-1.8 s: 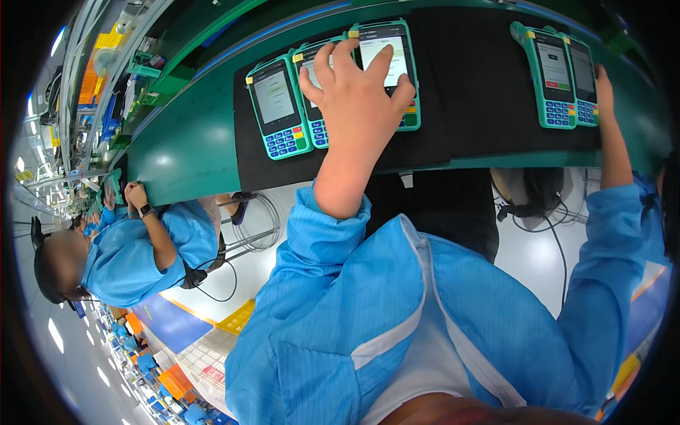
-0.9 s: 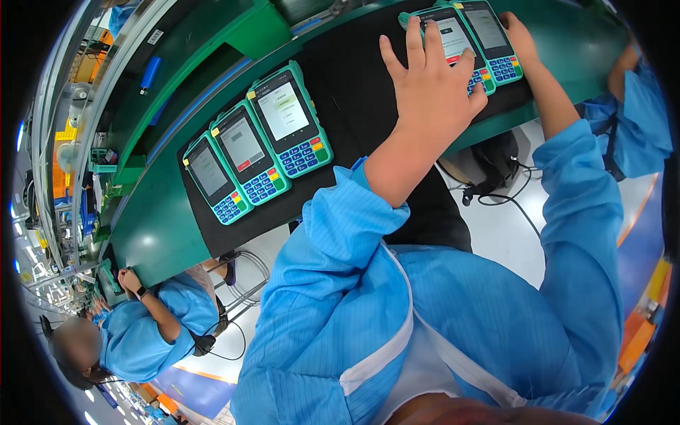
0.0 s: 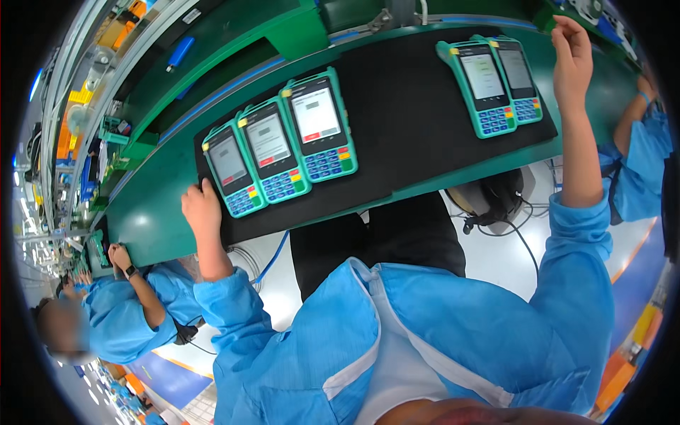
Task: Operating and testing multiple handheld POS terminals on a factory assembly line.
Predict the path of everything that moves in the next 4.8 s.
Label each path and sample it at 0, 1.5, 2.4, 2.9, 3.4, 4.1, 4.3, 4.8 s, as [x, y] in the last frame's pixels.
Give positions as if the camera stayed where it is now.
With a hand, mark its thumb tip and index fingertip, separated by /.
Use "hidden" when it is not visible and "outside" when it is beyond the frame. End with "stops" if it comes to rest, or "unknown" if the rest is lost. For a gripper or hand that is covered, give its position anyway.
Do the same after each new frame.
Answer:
left hand: [207, 180]/[199, 186] [334, 129]/[318, 100] [360, 122]/[336, 89] [430, 150]/[430, 143] [437, 129]/[428, 108] [357, 136]/[341, 104] [362, 126]/[340, 97] [402, 126]/[388, 93]
right hand: [557, 31]/[555, 18] [445, 26]/[458, 19] [445, 29]/[450, 23] stops

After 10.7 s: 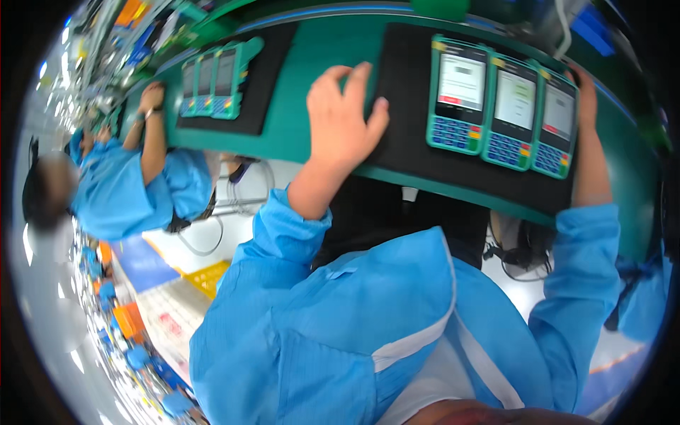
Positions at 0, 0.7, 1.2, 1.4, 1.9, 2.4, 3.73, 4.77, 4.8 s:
teal POS terminal: [189, 87] [191, 85] [232, 86] stops
teal POS terminal: [227, 82] [231, 62] [297, 80] [299, 86] stops
black foam mat: [236, 83] [231, 78] [292, 83] [294, 92] stops
left hand: [378, 108]/[365, 70] [252, 85]/[253, 83] [359, 116]/[350, 118] [452, 146]/[455, 112] [527, 161]/[530, 130] [554, 161]/[555, 131] [378, 106]/[377, 81] [254, 109]/[246, 95] [251, 108]/[242, 95]

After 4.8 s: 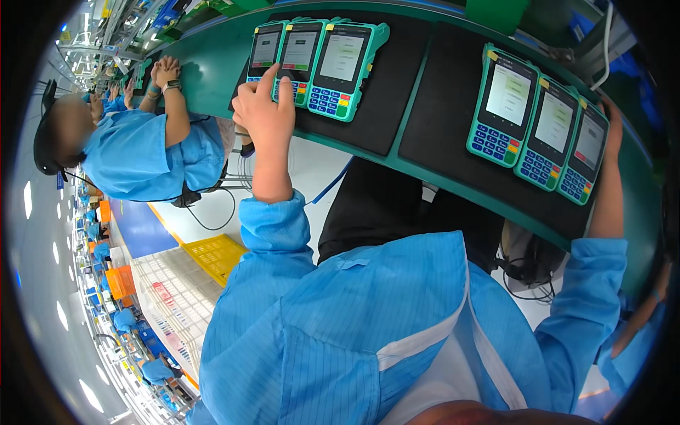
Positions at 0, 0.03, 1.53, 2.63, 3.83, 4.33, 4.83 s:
left hand: [288, 84]/[281, 69] [284, 83]/[276, 68] [301, 60]/[303, 42] [500, 157]/[527, 129] [570, 165]/[581, 144] [579, 149]/[587, 132] [570, 153]/[578, 133]

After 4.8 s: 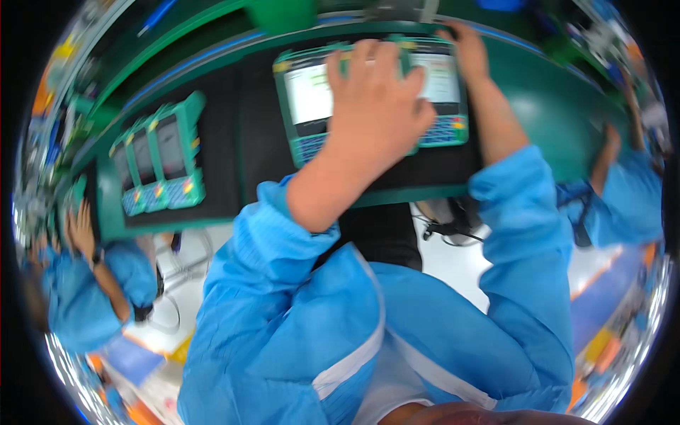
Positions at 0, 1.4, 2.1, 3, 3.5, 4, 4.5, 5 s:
teal POS terminal: [440, 90] [440, 90] [440, 90] [440, 90] [440, 91] [301, 43] [109, 193] [121, 178]
teal POS terminal: [125, 175] [125, 175] [125, 175] [125, 175] [121, 167] [59, 225] hidden hidden
left hand: [416, 103]/[415, 78] [192, 157]/[175, 136] [175, 159]/[151, 141] [112, 182]/[115, 175] [103, 128]/[119, 136] [53, 189]/[53, 174] unknown
right hand: [437, 32]/[445, 22] [455, 31]/[459, 21] [449, 32]/[452, 22] [476, 32]/[470, 26] [434, 30]/[428, 46] outside [92, 140]/[98, 149] [80, 137]/[101, 133]

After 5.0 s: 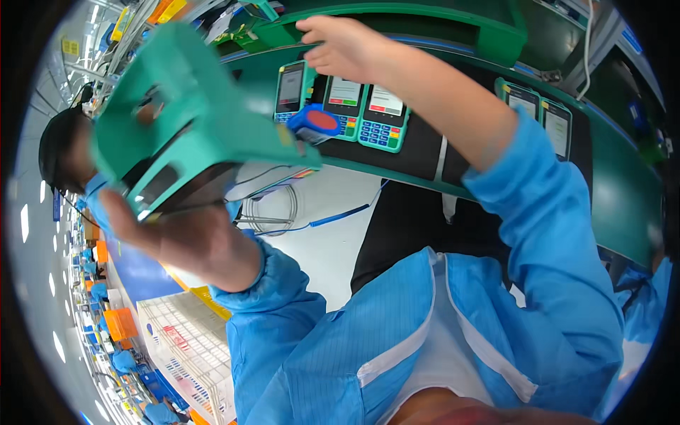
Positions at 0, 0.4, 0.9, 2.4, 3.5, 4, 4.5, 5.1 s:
teal POS terminal: [292, 91] [292, 91] [292, 91] [292, 91] [292, 91] [292, 91] [512, 130] [523, 134]
teal POS terminal: [191, 127] [561, 133] [571, 147] [653, 209] hidden hidden hidden hidden
left hand: [99, 215]/[111, 134] [535, 73]/[552, 75] [263, 98]/[268, 91] [411, 134]/[409, 117] [587, 179]/[591, 154] [502, 96]/[480, 62] [518, 118]/[505, 81] [445, 129]/[445, 98]
right hand: [300, 25]/[302, 42] [600, 115]/[581, 99] [599, 131]/[588, 136] [589, 105]/[590, 104] stops

